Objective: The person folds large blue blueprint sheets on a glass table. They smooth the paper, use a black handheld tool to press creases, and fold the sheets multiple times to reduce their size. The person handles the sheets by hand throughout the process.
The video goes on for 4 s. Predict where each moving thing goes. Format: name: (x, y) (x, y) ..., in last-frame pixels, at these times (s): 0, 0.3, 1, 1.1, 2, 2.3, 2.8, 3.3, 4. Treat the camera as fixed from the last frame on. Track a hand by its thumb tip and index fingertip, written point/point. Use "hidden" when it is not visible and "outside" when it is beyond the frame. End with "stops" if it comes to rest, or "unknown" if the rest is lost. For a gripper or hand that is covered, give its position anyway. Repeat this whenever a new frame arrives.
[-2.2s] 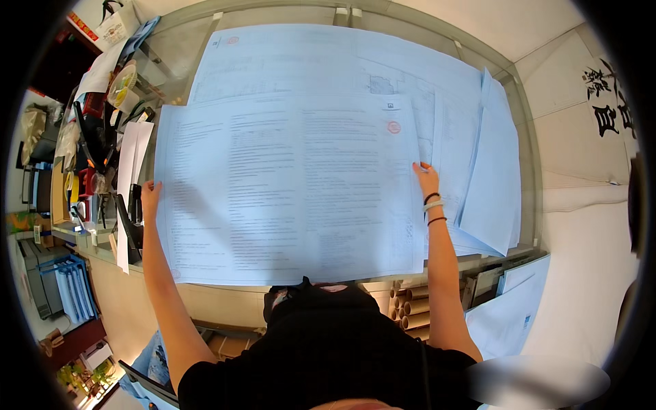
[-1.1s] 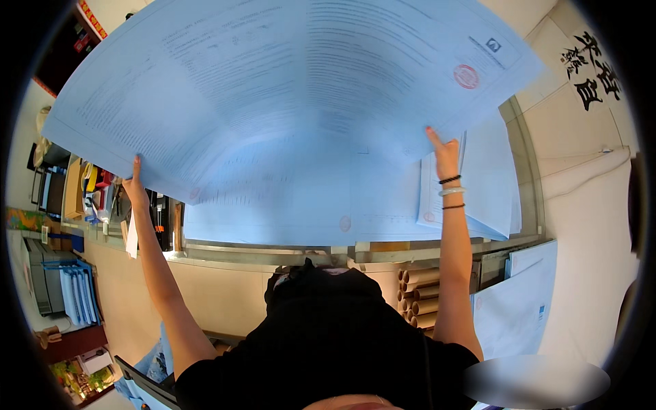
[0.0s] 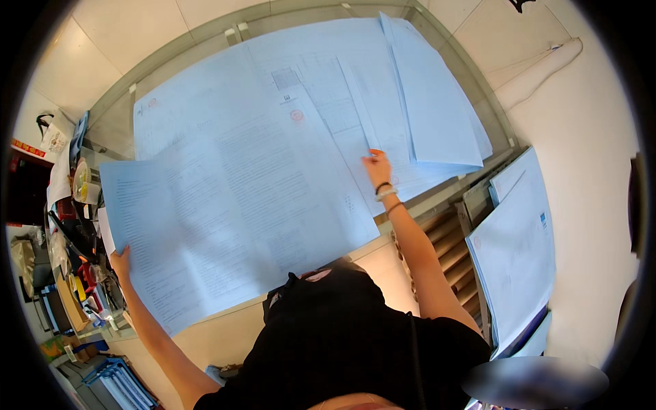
blue sheet with printed text and red stamp: (241, 205) (245, 201) (238, 205) (239, 203) (236, 199) (238, 197) (302, 172) (412, 157) (431, 122)
stack of large blue blueprint sheets: (415, 102) (415, 102) (410, 105) (413, 106) (413, 97) (408, 95) (401, 90) (362, 120) (318, 143)
left hand: (126, 246)/(125, 249) (130, 240)/(127, 242) (133, 247)/(130, 250) (135, 243)/(134, 245) (137, 247)/(134, 248) (141, 246)/(140, 247) (207, 190)/(207, 191) (274, 162)/(270, 166) (264, 165)/(267, 167)
right hand: (362, 158)/(370, 154) (414, 190)/(419, 193) (432, 161)/(420, 167) (443, 162)/(432, 165) (441, 155)/(441, 153) (430, 154)/(432, 152) (413, 134)/(414, 133) (347, 199)/(349, 194) (339, 215)/(343, 212)

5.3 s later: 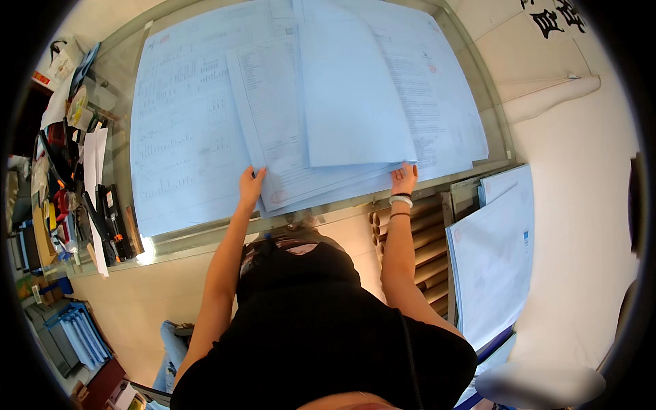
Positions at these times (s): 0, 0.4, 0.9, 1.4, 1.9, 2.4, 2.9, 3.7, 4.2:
stack of large blue blueprint sheets: (328, 108) (327, 109) (329, 114) (327, 116) (328, 117) (326, 116) (330, 115) (339, 117) (360, 123)
left hand: (265, 168)/(258, 178) (263, 168)/(257, 177) (263, 172)/(260, 175) (263, 174)/(262, 172) (263, 176)/(263, 171) (258, 170)/(245, 158) (257, 166)/(243, 152) (253, 156)/(251, 155) (252, 155)/(250, 153)
right hand: (404, 163)/(415, 165) (408, 161)/(411, 157) (414, 167)/(415, 171) (410, 173)/(411, 173) (410, 174)/(411, 172) (410, 175)/(410, 171) (408, 178)/(409, 170) (370, 170)/(364, 153) (447, 153)/(440, 168)

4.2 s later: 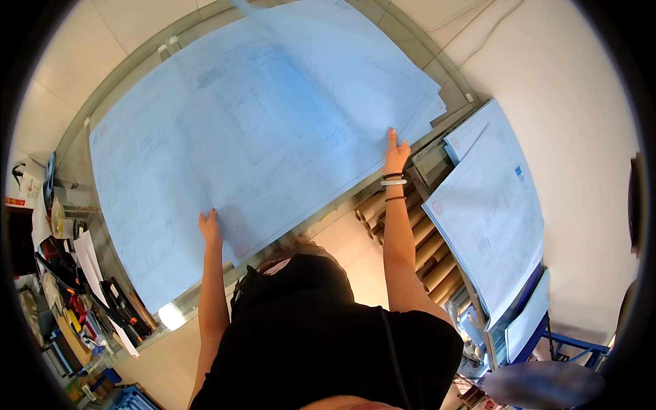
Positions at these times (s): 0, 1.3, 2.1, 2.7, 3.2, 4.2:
stack of large blue blueprint sheets: (292, 138) (296, 124) (297, 124) (298, 124) (295, 124) (291, 146)
left hand: (212, 209)/(211, 207) (208, 215)/(208, 215) (210, 211)/(209, 209) (213, 210)/(204, 211) (209, 211)/(210, 210) (249, 222)/(243, 222)
right hand: (392, 129)/(393, 147) (400, 150)/(404, 145) (394, 156)/(400, 151) (397, 159)/(402, 154) (388, 153)/(395, 145) (279, 256)/(280, 250)

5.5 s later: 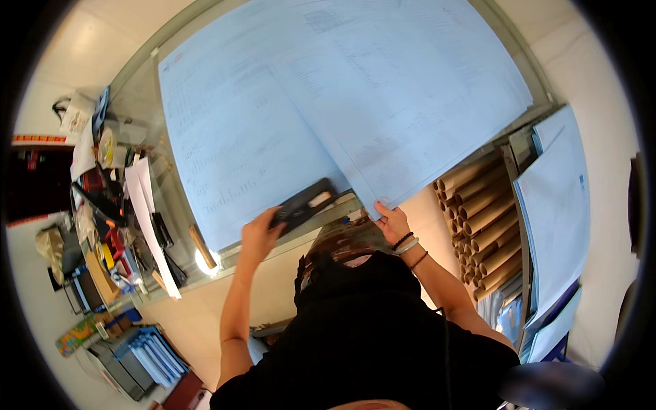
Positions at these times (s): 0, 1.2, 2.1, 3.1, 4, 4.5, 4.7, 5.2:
black heavy-duty stapler: (302, 205) (340, 168) (343, 169) (292, 87) (283, 81) (284, 82) (276, 104) (199, 239)
left hand: (283, 224)/(278, 208) (380, 174)/(380, 134) (381, 172)/(381, 139) (287, 97)/(284, 87) (346, 88)/(349, 79) (318, 75)/(316, 50) (279, 113)/(269, 107) (196, 240)/(190, 247)
right hand: (377, 204)/(378, 198) (348, 155)/(345, 132) (386, 111)/(386, 96) (374, 69)/(374, 51) (305, 67)/(308, 47) (326, 24)/(326, 14) (368, 43)/(363, 37) (450, 115)/(452, 103)

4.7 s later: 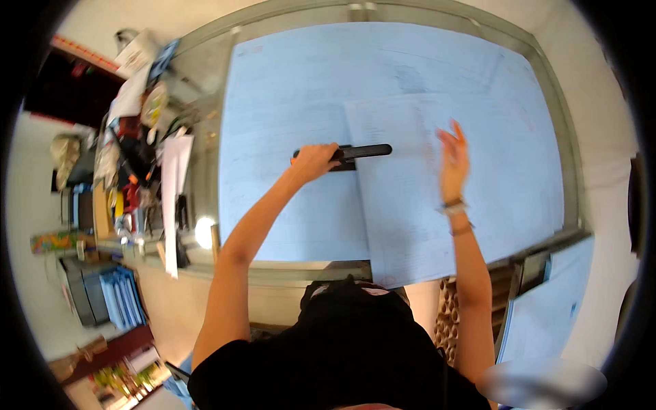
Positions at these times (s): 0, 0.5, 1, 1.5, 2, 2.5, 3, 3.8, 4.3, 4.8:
stack of large blue blueprint sheets: (461, 179) (461, 179) (461, 179) (467, 178) (458, 174) (412, 173) (414, 171) (412, 166) (413, 172) (405, 179)
black heavy-duty stapler: (338, 157) (216, 239) (205, 228) stops
left hand: (337, 164)/(330, 154) (213, 239)/(204, 242) (273, 229)/(262, 215) (373, 227)/(372, 230) (348, 176)/(350, 180) (284, 227)/(267, 211) (330, 268)/(334, 243) (325, 254)/(327, 248) (326, 264)/(327, 246) (305, 230)/(300, 236)
right hand: (448, 143)/(445, 134) (483, 231)/(491, 219) (459, 237)/(461, 230) (464, 278)/(469, 275) (512, 245)/(506, 237) (487, 242)/(492, 240) (493, 250)/(500, 250) (490, 247)/(484, 243) (500, 227)/(490, 220) (470, 144)/(467, 126)

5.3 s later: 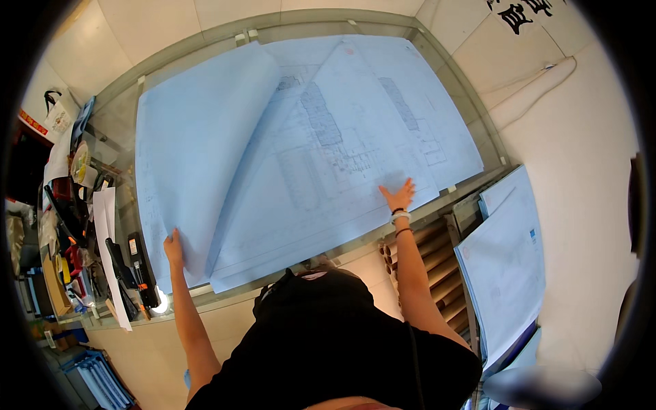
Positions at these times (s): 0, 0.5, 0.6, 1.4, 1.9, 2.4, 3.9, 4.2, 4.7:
stack of large blue blueprint sheets: (292, 164) (300, 166) (304, 163) (291, 153) (280, 147) (284, 152) (311, 211) (314, 210) (295, 157)
left hand: (175, 227)/(180, 237) (195, 220)/(173, 210) (241, 218)/(221, 197) (207, 123)/(209, 142) (171, 125)/(177, 149) (244, 147)/(242, 140) (345, 239)/(366, 228) (335, 202)/(349, 190) (158, 122)/(157, 104)
right hand: (378, 187)/(409, 179) (379, 194)/(403, 186) (374, 181)/(392, 173) (280, 156)/(275, 134) (292, 152)/(279, 132) (375, 137)/(381, 129) (476, 340)/(480, 334) (476, 314)/(492, 302) (384, 130)/(386, 84)

